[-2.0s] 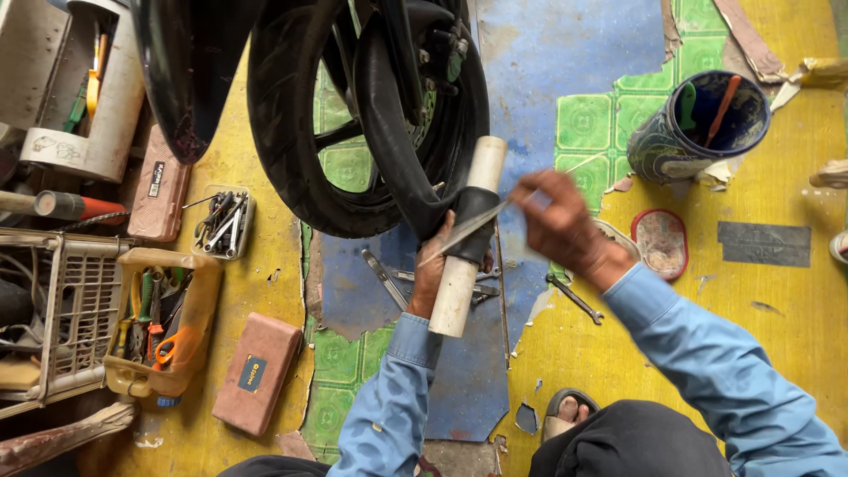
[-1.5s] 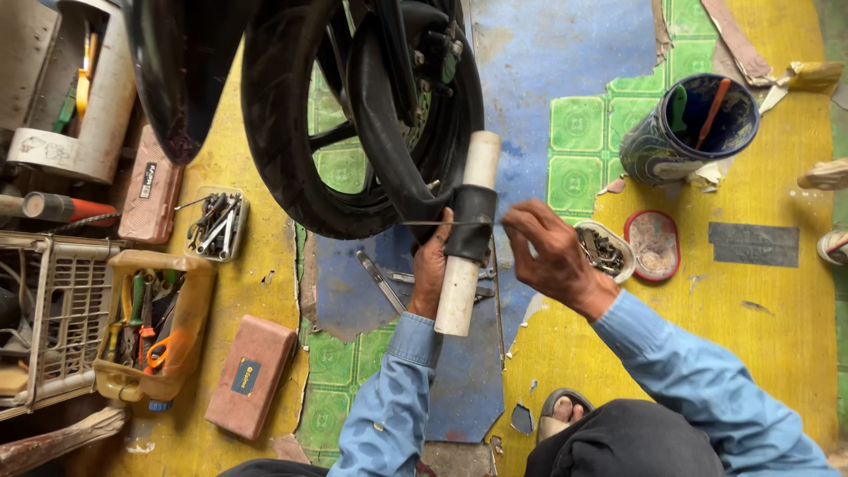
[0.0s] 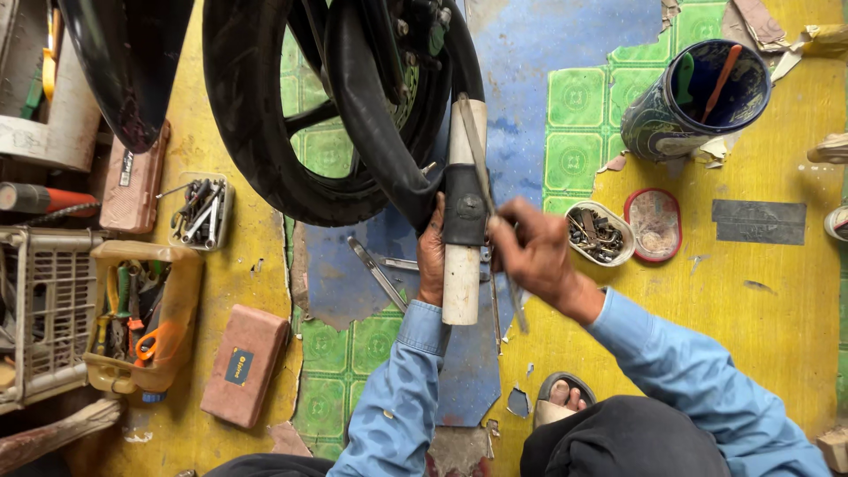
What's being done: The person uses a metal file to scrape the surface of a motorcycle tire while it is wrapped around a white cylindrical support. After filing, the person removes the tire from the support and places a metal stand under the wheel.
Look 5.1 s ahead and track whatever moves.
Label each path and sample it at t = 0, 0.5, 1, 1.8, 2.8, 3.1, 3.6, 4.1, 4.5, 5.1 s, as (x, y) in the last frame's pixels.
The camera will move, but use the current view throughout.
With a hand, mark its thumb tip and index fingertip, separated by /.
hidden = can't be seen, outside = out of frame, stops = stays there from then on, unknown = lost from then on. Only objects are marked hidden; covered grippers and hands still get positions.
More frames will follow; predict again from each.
thin metal file blade: (492, 211) (494, 223) (494, 237) (495, 241) (494, 233) (493, 231) (490, 202) (492, 204) (507, 190) (490, 218)
left hand: (432, 201)/(461, 198) (432, 202)/(463, 204) (437, 200)/(468, 205) (442, 199)/(465, 204) (451, 213)/(464, 201) (440, 205)/(455, 201) (443, 213)/(459, 202) (442, 200)/(459, 198) (467, 223)/(456, 194) (460, 220)/(450, 192)
right hand: (493, 230)/(497, 236) (491, 231)/(494, 240) (493, 236)/(495, 243) (494, 235)/(499, 244) (499, 235)/(508, 246) (497, 241)/(499, 239) (502, 204)/(494, 194) (507, 205)/(490, 198) (517, 194)/(497, 191) (508, 210)/(490, 209)

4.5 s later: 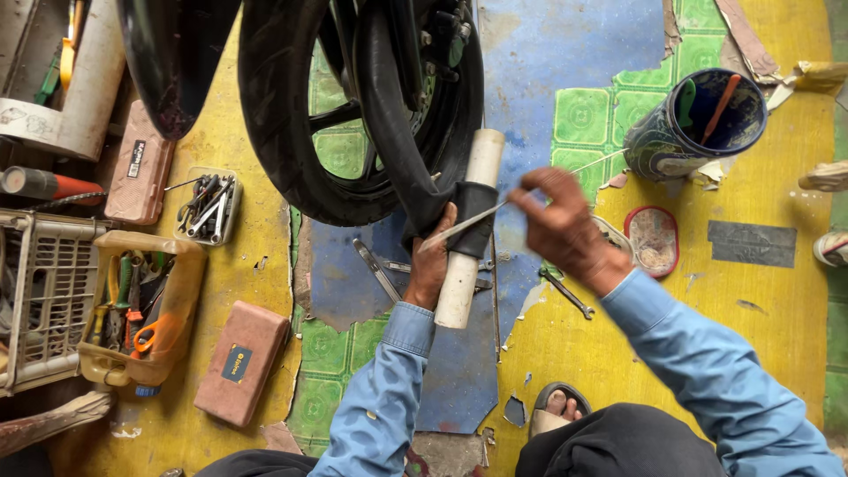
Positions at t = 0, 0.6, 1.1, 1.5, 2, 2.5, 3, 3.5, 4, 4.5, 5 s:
thin metal file blade: (514, 200) (497, 227) (500, 209) (495, 217) (492, 222) (504, 201) (519, 188) (518, 193) (511, 202) (499, 218) (496, 221)
left hand: (471, 231)/(461, 203) (464, 228)/(455, 201) (443, 214)/(461, 202) (441, 206)/(463, 198) (440, 200)/(470, 204) (442, 204)/(466, 203) (447, 202)/(466, 205) (453, 204)/(463, 194) (458, 198)/(474, 197) (455, 201)/(472, 198) (446, 207)/(472, 209)
right hand: (523, 205)/(505, 200) (515, 220)/(497, 218) (518, 208)/(502, 206) (516, 213)/(499, 208) (510, 212)/(495, 209) (520, 201)/(503, 197) (526, 195)/(514, 186) (528, 196)/(513, 190) (533, 199)/(510, 195) (520, 213)/(501, 206) (513, 212)/(498, 211)

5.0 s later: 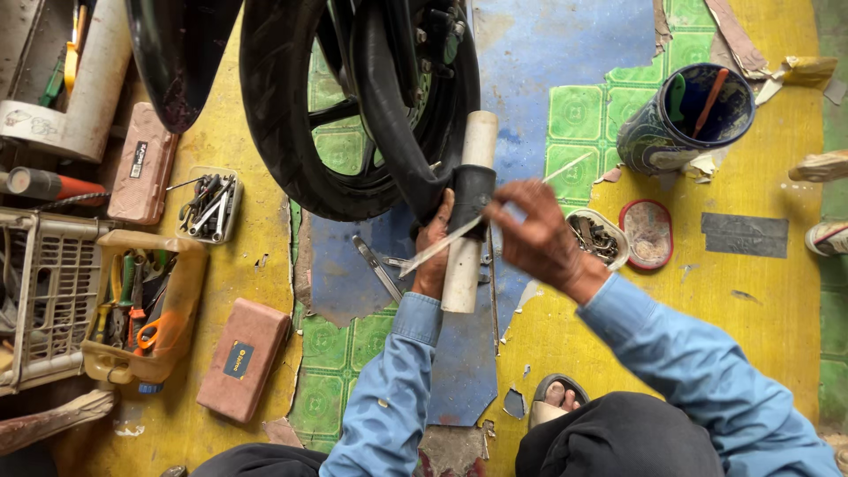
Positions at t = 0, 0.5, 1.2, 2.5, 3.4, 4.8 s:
thin metal file blade: (493, 215) (497, 206) (500, 201) (513, 195) (520, 190) (515, 181)
left hand: (444, 204)/(470, 205) (440, 198)/(469, 201) (449, 210)/(462, 193) (452, 198)/(462, 188) (452, 196)/(470, 196) (453, 181)/(477, 189)
right hand: (510, 205)/(495, 205) (516, 207)/(502, 201) (516, 202)/(501, 195) (523, 193)/(513, 186) (527, 199)/(508, 189) (523, 186)/(518, 177)

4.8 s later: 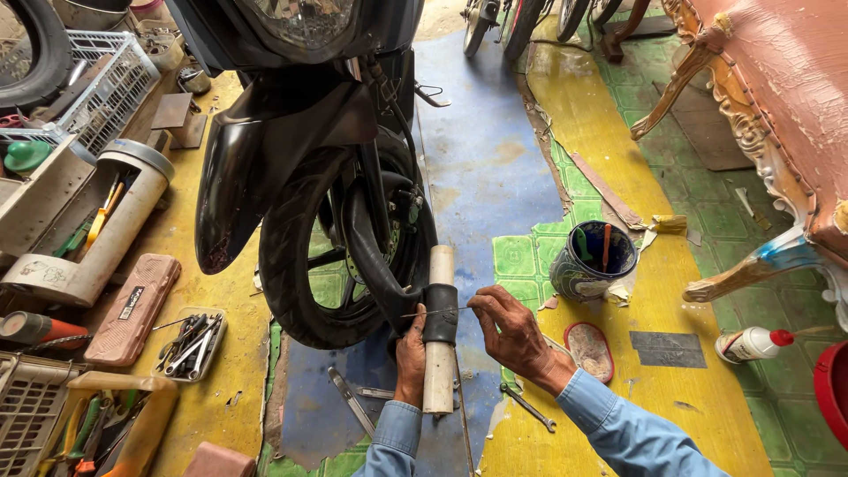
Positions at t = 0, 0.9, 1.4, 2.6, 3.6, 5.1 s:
thin metal file blade: (470, 307) (470, 306) (479, 296) (454, 326) (456, 326) (466, 313)
left hand: (420, 313)/(442, 319) (424, 318)/(439, 310) (427, 319)/(432, 305) (407, 319)/(435, 321) stops
right hand: (477, 311)/(472, 303) (479, 311)/(471, 303) (487, 299)/(480, 295) (472, 318)/(459, 315) stops

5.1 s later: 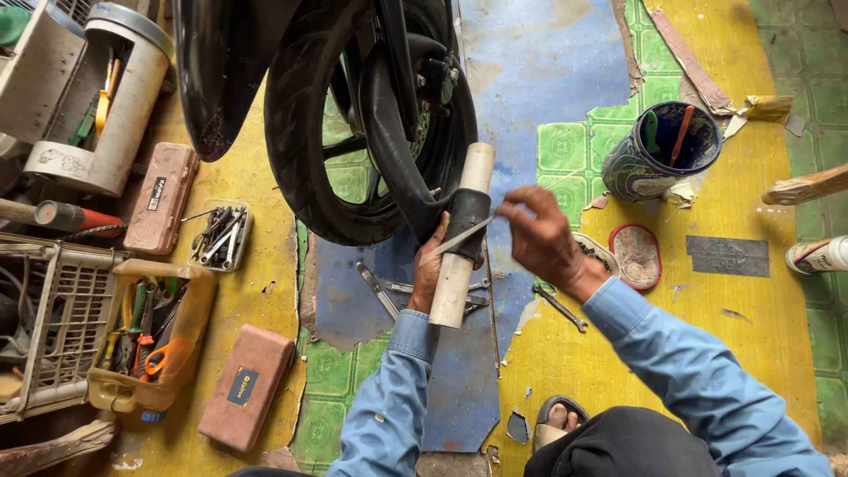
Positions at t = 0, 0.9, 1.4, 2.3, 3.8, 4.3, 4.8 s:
thin metal file blade: (502, 213) (487, 238) (484, 225) (482, 237) (480, 237) (496, 223) (523, 217)
right hand: (508, 222)/(494, 215) (516, 226)/(497, 221) (505, 220)/(496, 213) (509, 228)/(491, 221) (503, 228)/(487, 220) (505, 226)/(493, 219) (519, 220)/(517, 214)

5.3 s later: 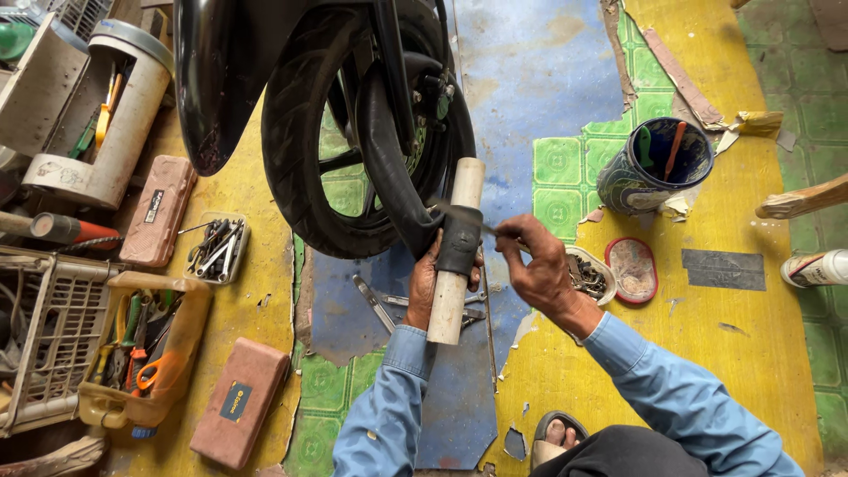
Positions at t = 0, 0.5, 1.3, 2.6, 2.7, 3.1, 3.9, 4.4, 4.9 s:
thin metal file blade: (504, 236) (499, 254) (495, 266) (494, 238) (483, 256) (496, 234) (486, 250) stops
right hand: (502, 237)/(502, 231) (498, 257)/(496, 250) (495, 258)/(497, 258) (501, 244)/(490, 241) (505, 246)/(489, 246) (502, 241)/(490, 238) (509, 241)/(492, 238) stops

